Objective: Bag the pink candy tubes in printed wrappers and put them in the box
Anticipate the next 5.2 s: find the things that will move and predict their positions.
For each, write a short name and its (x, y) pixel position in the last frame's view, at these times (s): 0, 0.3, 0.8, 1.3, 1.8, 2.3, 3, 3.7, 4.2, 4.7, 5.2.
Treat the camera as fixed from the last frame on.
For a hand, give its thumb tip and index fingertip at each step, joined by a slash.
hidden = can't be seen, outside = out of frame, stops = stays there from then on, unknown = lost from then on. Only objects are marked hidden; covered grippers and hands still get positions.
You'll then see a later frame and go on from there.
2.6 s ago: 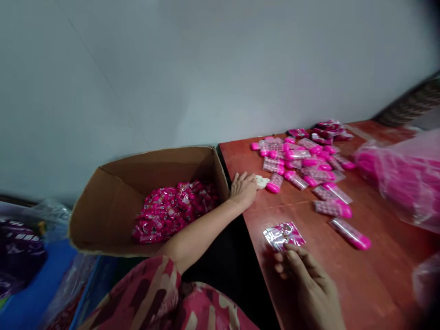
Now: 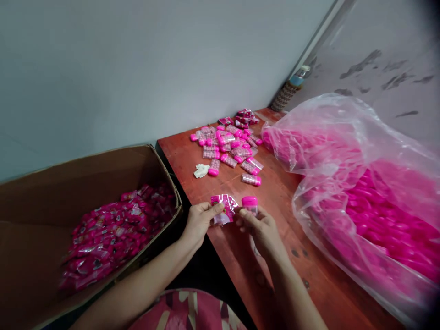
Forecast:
pink-capped candy tube: (250, 205) (242, 207) (245, 218) (242, 206) (235, 212) (233, 209) (231, 231) (233, 230) (234, 225) (228, 229) (222, 227)
printed pink wrapper: (221, 209) (222, 214) (216, 209) (224, 218) (218, 224) (216, 222) (222, 212) (221, 212) (227, 210) (223, 210) (216, 210)
left hand: (223, 203)/(221, 212) (225, 210)/(228, 215) (222, 203)/(220, 210) (200, 245)/(193, 228) (185, 242)/(193, 235) (218, 219)/(218, 225) (224, 208)/(223, 216) (225, 208)/(223, 215) (237, 221)/(234, 224) (231, 220)/(230, 227) (224, 220)/(225, 226)
right hand: (242, 209)/(242, 212) (230, 212)/(235, 211) (240, 219)/(237, 220) (229, 212)/(235, 209) (224, 219)/(229, 217) (226, 215)/(226, 215) (226, 236)/(225, 238) (228, 236)/(227, 239) (228, 236)/(227, 240) (231, 237)/(229, 231) (229, 241)/(232, 235)

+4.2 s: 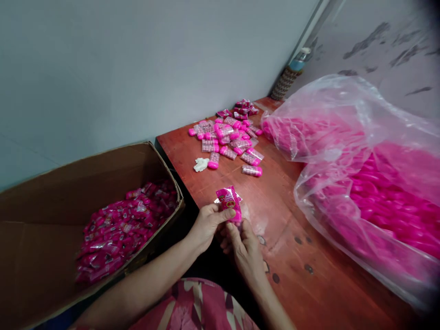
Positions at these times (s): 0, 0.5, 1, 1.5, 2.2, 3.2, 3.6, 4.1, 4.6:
pink-capped candy tube: (234, 215) (229, 219) (222, 217) (205, 206) hidden hidden hidden hidden hidden
pink-capped candy tube: (252, 171) (252, 171) (252, 171) (252, 171) (252, 171) (251, 177) (250, 179) (223, 208) (219, 206)
printed pink wrapper: (228, 201) (223, 201) (216, 201) (203, 204) hidden hidden hidden hidden hidden
printed pink wrapper: hidden hidden (227, 199) (227, 199) (231, 200) (213, 198) (210, 194) (207, 191) (212, 189)
left hand: (236, 210)/(234, 214) (230, 210)/(230, 217) (224, 210)/(225, 216) (205, 215)/(212, 218) (227, 204)/(230, 197) (217, 193)/(215, 201) (213, 190)/(212, 195) (207, 187)/(207, 190) (211, 188)/(216, 194)
right hand: (229, 225)/(229, 230) (231, 226)/(230, 221) (229, 230)/(233, 224) (227, 227)/(232, 221) (243, 210)/(244, 208) (244, 176)/(241, 173) (247, 181)/(255, 183) (227, 218)/(228, 217) (221, 217)/(224, 216)

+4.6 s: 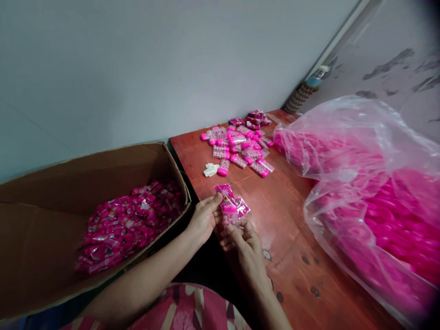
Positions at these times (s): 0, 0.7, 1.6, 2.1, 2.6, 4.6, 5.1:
pink-capped candy tube: (230, 214) (232, 213) (171, 187) hidden hidden hidden hidden
pink-capped candy tube: (259, 169) (259, 169) (259, 169) (259, 169) (259, 169) (235, 210) (235, 208)
printed pink wrapper: (225, 196) (227, 200) (171, 187) hidden hidden hidden hidden
printed pink wrapper: (241, 207) (241, 207) (241, 207) (242, 209) (238, 210) (230, 193) (234, 199)
left hand: (223, 195)/(226, 201) (235, 209)/(235, 214) (210, 204)/(214, 193) (238, 210)/(243, 203) unknown
right hand: (230, 225)/(232, 224) (233, 227)/(236, 227) (247, 218)/(246, 216) (253, 216)/(254, 213) (244, 207)/(242, 199) (232, 220)/(230, 223) (233, 220)/(230, 219)

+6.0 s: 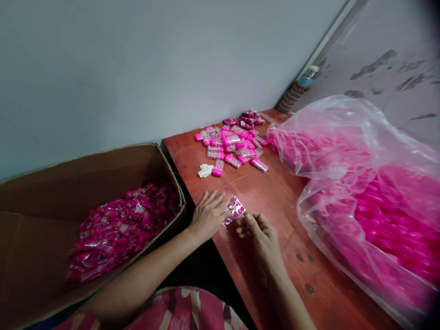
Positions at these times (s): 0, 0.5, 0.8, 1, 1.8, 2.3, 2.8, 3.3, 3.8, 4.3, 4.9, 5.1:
pink-capped candy tube: (259, 164) (259, 164) (259, 164) (259, 164) (234, 212) (231, 216) (233, 211) (233, 210) (231, 233) (230, 221) (230, 220) (229, 210)
printed pink wrapper: (234, 210) (238, 209) (233, 209) (230, 208) (221, 204) (225, 202) (228, 198) (229, 198) (237, 220) (228, 198) (227, 201) (228, 204)
left hand: (231, 213)/(233, 201) (233, 210)/(238, 203) (233, 207)/(234, 206) (231, 205)/(229, 211) (216, 192)/(215, 195) (226, 198)/(226, 202) (234, 206)/(233, 217) (237, 209)/(236, 219) (243, 229)/(238, 237) (228, 201)/(231, 209) (237, 213)/(237, 221) (238, 217)/(238, 223)
right hand: (247, 215)/(245, 218) (244, 209)/(249, 201) (239, 206)/(241, 197) (248, 182)/(246, 180) (234, 220)/(231, 224) (229, 222)/(225, 222) (232, 219)/(227, 223) (231, 220)/(227, 227) (241, 199)/(244, 198) (234, 225)/(233, 221) (236, 222)/(236, 221) (237, 220)/(237, 222)

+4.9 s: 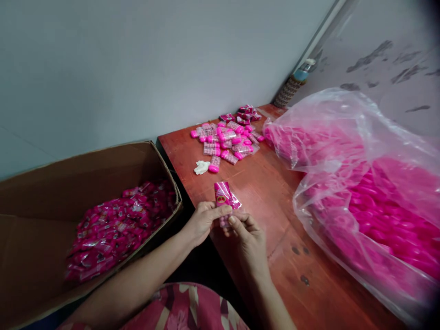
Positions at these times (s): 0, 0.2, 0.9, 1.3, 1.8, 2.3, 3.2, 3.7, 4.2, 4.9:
pink-capped candy tube: (225, 215) (224, 206) hidden hidden hidden hidden hidden hidden hidden hidden
pink-capped candy tube: (214, 164) (214, 164) (214, 164) (214, 164) (214, 164) (223, 171) (222, 210) (223, 207) (220, 204) (216, 203)
printed pink wrapper: (235, 202) (235, 202) (230, 204) (234, 203) (211, 204) (199, 199) (214, 193) (217, 191) (217, 192) (214, 199)
left hand: (232, 208)/(232, 216) (233, 213)/(233, 219) (227, 207)/(232, 201) (229, 209)/(233, 199) (213, 200)/(213, 206) (196, 188)/(197, 192) (220, 196)/(220, 202) (226, 201)/(225, 206) (226, 202)/(225, 209) (225, 207)/(223, 218)
right hand: (232, 217)/(232, 217) (232, 215)/(233, 218) (246, 217)/(243, 214) (238, 204)/(243, 195) (225, 169)/(219, 164) (227, 175)/(230, 175) (219, 219)/(218, 224) (219, 216)/(220, 221) (221, 215)/(219, 223) (222, 214)/(225, 213)

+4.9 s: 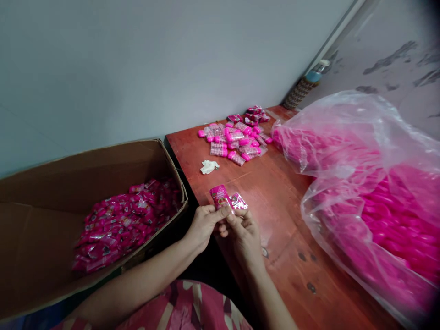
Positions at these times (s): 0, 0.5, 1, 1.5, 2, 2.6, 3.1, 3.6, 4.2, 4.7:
pink-capped candy tube: (236, 158) (236, 158) (236, 158) (236, 158) (234, 160) (233, 204) (232, 203) (226, 206) (168, 188) hidden
printed pink wrapper: (238, 202) (238, 202) (239, 207) (230, 205) (209, 194) (219, 189) (226, 189) (223, 190) (168, 188) hidden
printed pink wrapper: hidden hidden hidden hidden (231, 200) (231, 200) (231, 200) (231, 200) (231, 200) (239, 205)
left hand: (232, 208)/(229, 219) (214, 202)/(215, 191) (233, 206)/(238, 201) (232, 204)/(233, 210) (212, 187)/(211, 193) (222, 187)/(221, 190) (234, 196)/(231, 204) (230, 196)/(229, 206) (213, 197)/(216, 185) (234, 205)/(237, 199)
right hand: (229, 215)/(232, 214) (248, 211)/(245, 218) (249, 213)/(249, 211) (235, 196)/(235, 192) (233, 164)/(238, 164) (230, 209)/(229, 213) (229, 213)/(228, 215) unknown

